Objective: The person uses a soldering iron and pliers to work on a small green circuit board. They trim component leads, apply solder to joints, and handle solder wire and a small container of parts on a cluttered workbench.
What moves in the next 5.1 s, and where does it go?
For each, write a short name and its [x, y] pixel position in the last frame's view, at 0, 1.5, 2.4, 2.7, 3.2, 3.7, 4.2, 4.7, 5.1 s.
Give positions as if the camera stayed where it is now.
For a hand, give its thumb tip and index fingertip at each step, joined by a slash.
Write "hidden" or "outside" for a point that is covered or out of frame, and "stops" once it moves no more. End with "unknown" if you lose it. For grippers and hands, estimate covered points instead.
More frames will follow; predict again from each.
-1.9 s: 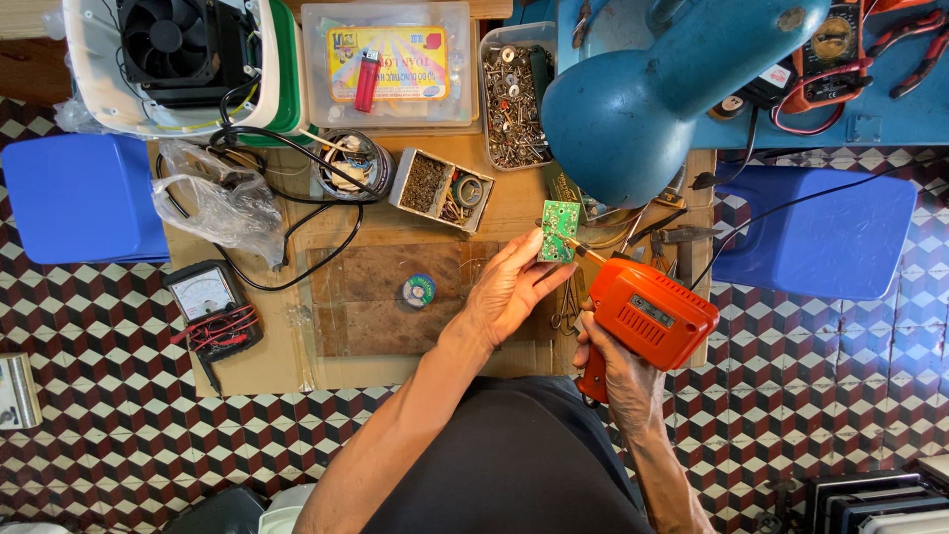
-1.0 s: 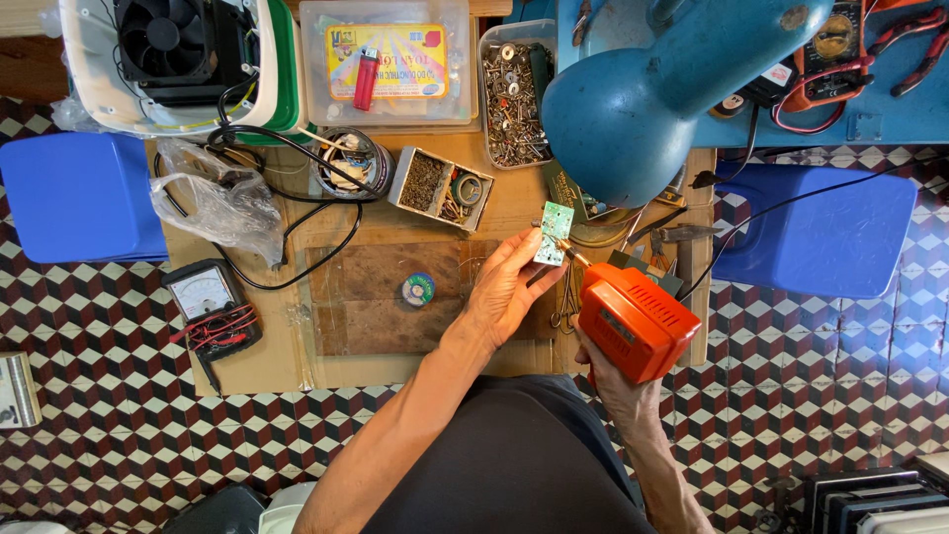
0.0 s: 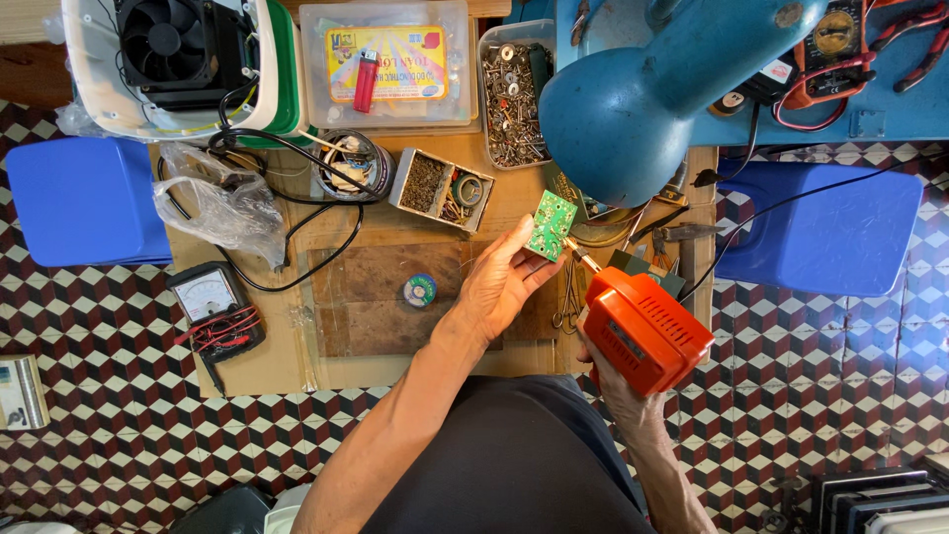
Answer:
orange soldering gun: [644, 328] [638, 319] [637, 320] [634, 323] [625, 324] [633, 322] stops

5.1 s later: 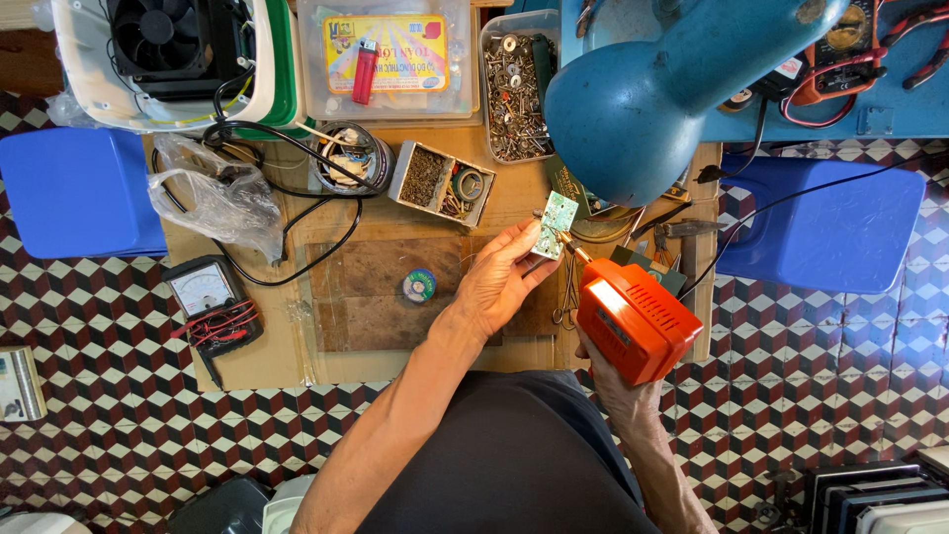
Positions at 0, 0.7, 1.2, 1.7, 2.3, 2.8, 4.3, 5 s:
small green circuit board: [555, 225] [553, 227] [546, 223] [544, 222] [536, 220] [536, 219] [540, 222] [524, 260]
orange soldering gun: [636, 319] [635, 317] [638, 298] [636, 295] [636, 295] [633, 298] [628, 304] [663, 298]
left hand: [530, 229]/[539, 222] [528, 229]/[536, 224] [522, 230]/[527, 222] [521, 229]/[528, 220] [522, 230]/[523, 221] [522, 231]/[522, 221] [521, 229]/[527, 223] [494, 215]/[520, 248]
right hand: [585, 341]/[579, 323] [580, 331]/[584, 322] [583, 309]/[581, 299] [580, 304]/[575, 295] [580, 306]/[581, 296] [575, 312]/[579, 304] [574, 317]/[581, 308] [598, 303]/[605, 285]

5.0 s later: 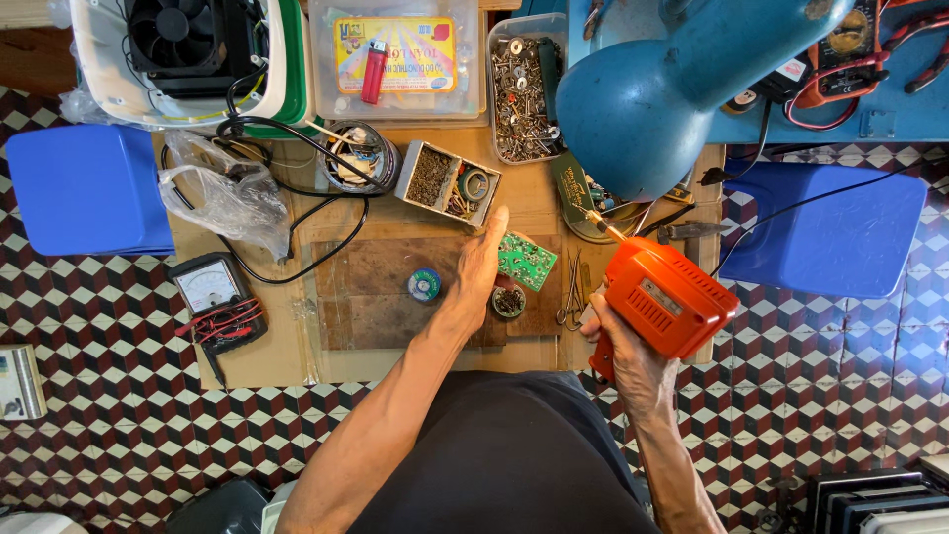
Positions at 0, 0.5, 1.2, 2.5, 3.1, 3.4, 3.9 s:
small green circuit board: [526, 261] [541, 280] [466, 293] [489, 287] [408, 408] [417, 427] [441, 407]
orange soldering gun: [664, 298] [631, 270] [659, 307] [714, 310] [563, 302] stops
left hand: [496, 217]/[522, 250] [542, 229]/[539, 263] [454, 256]/[470, 262] [476, 297]/[481, 270] [396, 414]/[401, 389] [405, 436]/[406, 409] [429, 411]/[432, 391]
right hand: [600, 303]/[607, 286] [569, 278]/[585, 257] [625, 322]/[600, 304] [674, 334]/[685, 327] [545, 339]/[547, 333] [535, 332]/[540, 330] [535, 333]/[540, 329]

